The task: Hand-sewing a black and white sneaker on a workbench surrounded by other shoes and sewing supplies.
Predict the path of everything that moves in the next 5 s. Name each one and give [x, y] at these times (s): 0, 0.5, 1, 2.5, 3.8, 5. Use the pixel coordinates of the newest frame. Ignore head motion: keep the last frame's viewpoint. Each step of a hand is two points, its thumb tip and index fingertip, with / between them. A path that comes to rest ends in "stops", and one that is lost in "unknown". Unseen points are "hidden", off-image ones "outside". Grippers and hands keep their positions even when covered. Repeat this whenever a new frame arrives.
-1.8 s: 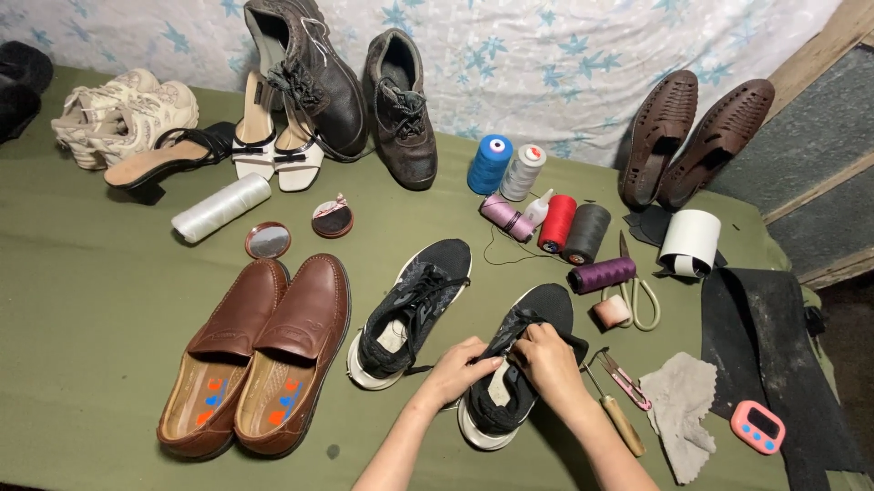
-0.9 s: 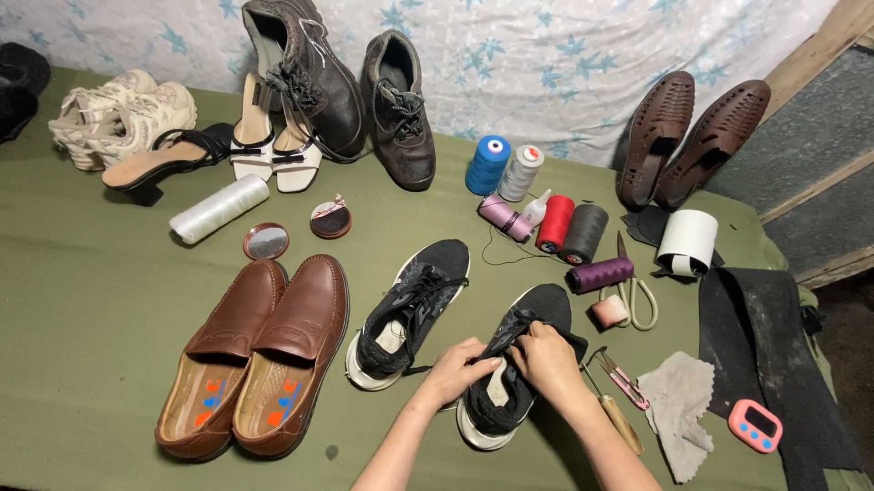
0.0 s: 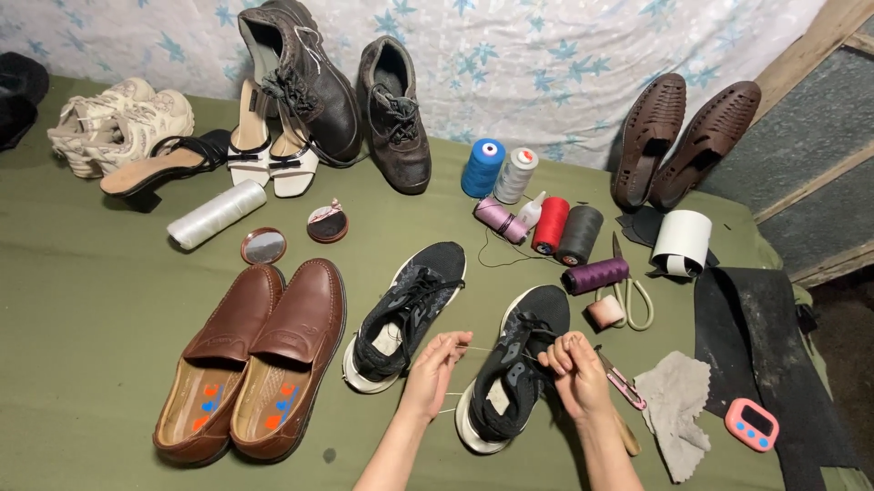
black and white sneaker: [513, 370] [539, 389] [529, 386] [505, 367] [501, 363] [529, 364]
wooden-handled awl: [625, 434] [625, 434] [625, 434] [670, 430] [547, 362] [572, 392]
white sewing thread: [477, 351] [487, 376] [480, 373] hidden [515, 371] [515, 371]
left hand: [451, 339]/[466, 337] [465, 344]/[454, 368] [451, 345]/[447, 367] [474, 365]/[469, 365] [477, 357]/[469, 356] [518, 419]/[516, 384]
right hand: [571, 337]/[569, 354] [587, 349]/[585, 362] [589, 350]/[584, 362] [661, 455]/[666, 438] [534, 373]/[534, 376] [563, 406]/[557, 389]

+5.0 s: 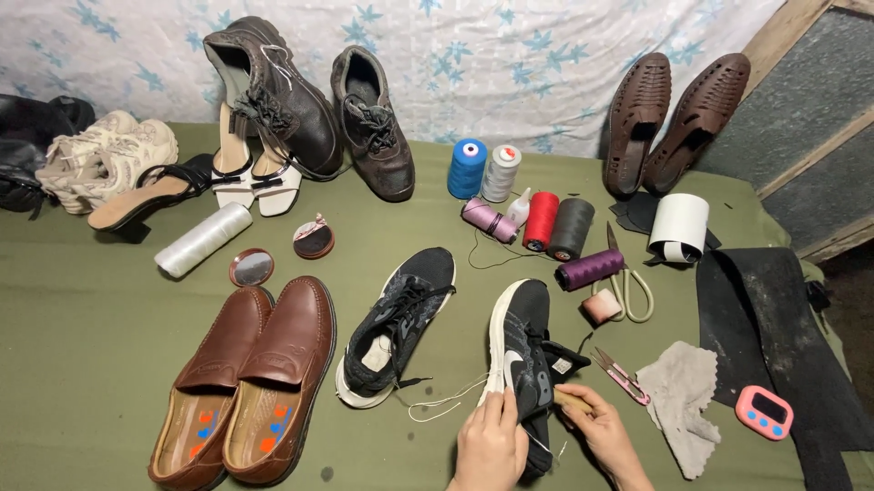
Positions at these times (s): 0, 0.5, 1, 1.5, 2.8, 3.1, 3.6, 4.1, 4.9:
black and white sneaker: [523, 368] [518, 368] [517, 372] [513, 379] [508, 357] [514, 358] [522, 361] [519, 368] [512, 352]
wooden-handled awl: [563, 398] [554, 400] [554, 397] [551, 397] [536, 378] [541, 383] hidden hidden [523, 375]
white sewing thread: [444, 404] [444, 404] [444, 404] [472, 397] [464, 367] [475, 362] [486, 360] [483, 357] [469, 424]
left hand: [514, 426]/[510, 390] [506, 421]/[504, 387] [522, 420]/[505, 389] [470, 372]/[476, 379] [470, 355]/[471, 361] [478, 350]/[478, 358] [489, 352]/[485, 356] [486, 350]/[486, 355] [458, 353]/[471, 341]
right hand: [564, 407]/[557, 390] [553, 409]/[550, 393] [555, 408]/[551, 391] [554, 407]/[549, 392] [528, 382]/[519, 369] [530, 384]/[521, 366] [535, 391]/[527, 374] [547, 392]/[541, 379] [527, 379]/[512, 366]

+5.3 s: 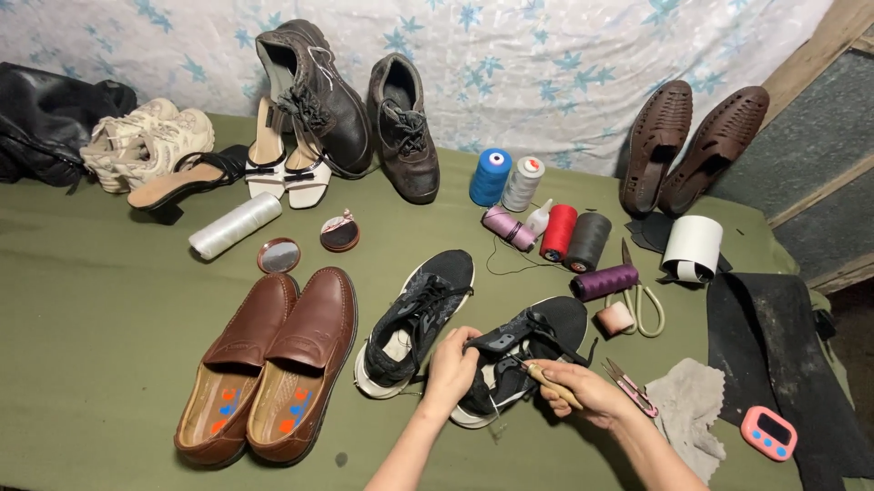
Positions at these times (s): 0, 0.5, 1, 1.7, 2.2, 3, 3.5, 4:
wooden-handled awl: [542, 378] [536, 378] [536, 377] [548, 388] [552, 388] [576, 423] [609, 437] [609, 437]
white sewing thread: [494, 412] [494, 412] [494, 412] [494, 412] [494, 412] [494, 412] [502, 390] [505, 392]
left hand: [468, 352]/[481, 341] [485, 362]/[487, 350] [489, 362]/[490, 351] [497, 361]/[497, 354] [492, 365]/[490, 352] [488, 367]/[485, 370] stops
right hand: [544, 371]/[522, 367] [541, 379]/[520, 369] [537, 386]/[531, 369] [554, 383]/[532, 377] [551, 388]/[536, 380] [587, 417]/[579, 388] [504, 357]/[516, 362] [511, 350]/[521, 358]

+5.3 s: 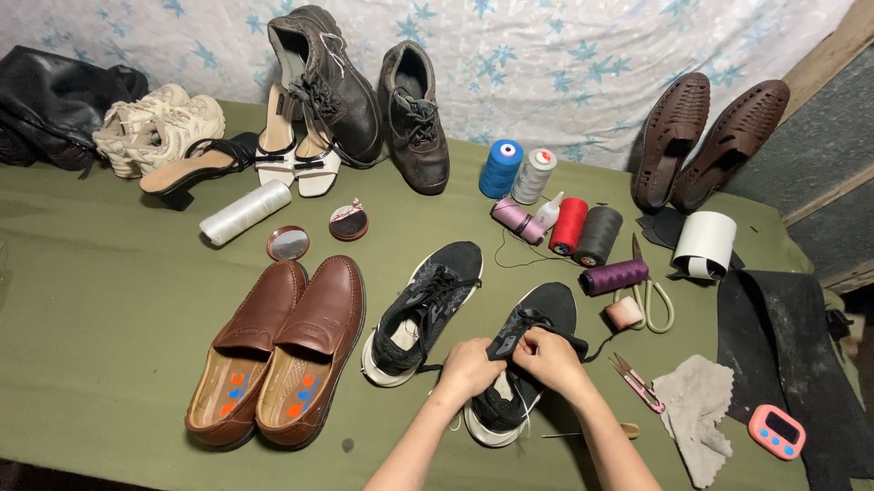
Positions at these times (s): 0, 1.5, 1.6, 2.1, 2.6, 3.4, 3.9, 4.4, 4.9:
wooden-handled awl: [616, 431] [616, 431] [616, 431] [616, 431] [616, 431] [616, 431] [616, 431] [610, 443] [592, 420]
white sewing thread: [519, 393] [498, 369] [498, 364] [496, 361] [491, 362] [485, 363] [477, 355] [423, 375] [423, 375]
left hand: [504, 364]/[497, 357] [490, 379]/[487, 388] [492, 380]/[500, 374] [485, 370]/[485, 374] [456, 341]/[459, 355] [466, 359]/[464, 372] [418, 357]/[410, 375] [514, 398]/[491, 388] [476, 370]/[470, 364]
right hand: [514, 351]/[530, 358] [574, 347]/[565, 351] [574, 346]/[566, 350] [577, 344]/[570, 347] [568, 345]/[559, 349] [558, 334]/[552, 337] [562, 451]/[567, 457] [600, 449]/[600, 436] [588, 431]/[582, 407]

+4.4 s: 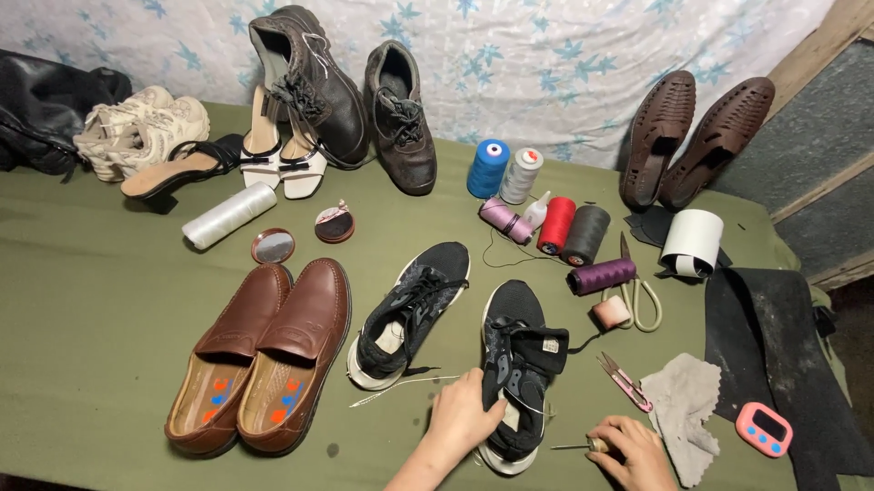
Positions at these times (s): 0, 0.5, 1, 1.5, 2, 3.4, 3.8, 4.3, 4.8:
black and white sneaker: [515, 375] [498, 371] [493, 369] [493, 368] [492, 368] [524, 376] [524, 376] [518, 386] [521, 385]
wooden-handled awl: [599, 445] [579, 423] [516, 382] [509, 375] [501, 373] [540, 416] [539, 416] [542, 419] [545, 420]
white sewing thread: [403, 386] [403, 386] [403, 386] [403, 386] [403, 386] [403, 386] [403, 386] [389, 400] [391, 408]
left hand: [502, 402]/[479, 392] [463, 374]/[457, 368] [457, 371]/[456, 369] [456, 364]/[446, 370] [457, 365]/[448, 369] [502, 429]/[498, 389] [500, 428]/[496, 388] [477, 374]/[478, 379] [484, 385]/[482, 392]
right hand: [589, 451]/[589, 437] [576, 434]/[571, 409] [515, 389]/[514, 376] [508, 380]/[512, 378] [502, 377]/[505, 371] [536, 419]/[536, 407] [535, 415]/[535, 406] [540, 419]/[541, 400] [537, 422]/[543, 402]

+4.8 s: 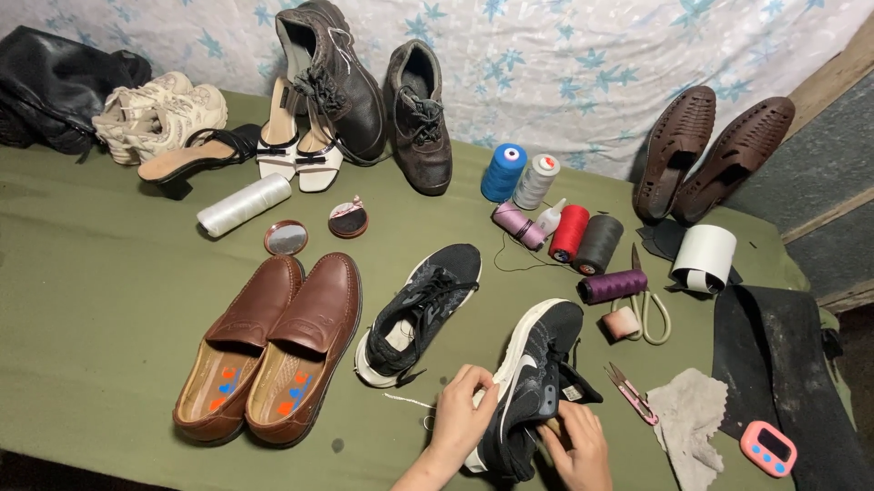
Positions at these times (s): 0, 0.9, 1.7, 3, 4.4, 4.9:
black and white sneaker: [529, 389] [532, 390] [534, 388] [550, 389] [532, 390] [532, 390]
wooden-handled awl: [552, 426] [560, 426] [564, 416] [572, 416] [631, 425] [631, 425]
white sewing thread: [414, 402] [416, 401] [417, 399] [426, 397] [539, 409] [550, 404]
left hand: [492, 387]/[490, 393] [490, 391]/[490, 395] [493, 382]/[490, 388] [519, 435]/[512, 412] [528, 405]/[530, 387] [531, 379]/[530, 385]
right hand: [543, 427]/[549, 408] [545, 423]/[540, 411] [545, 425]/[547, 416] [557, 431]/[545, 400] [541, 444]/[541, 442] [573, 420]/[560, 421]

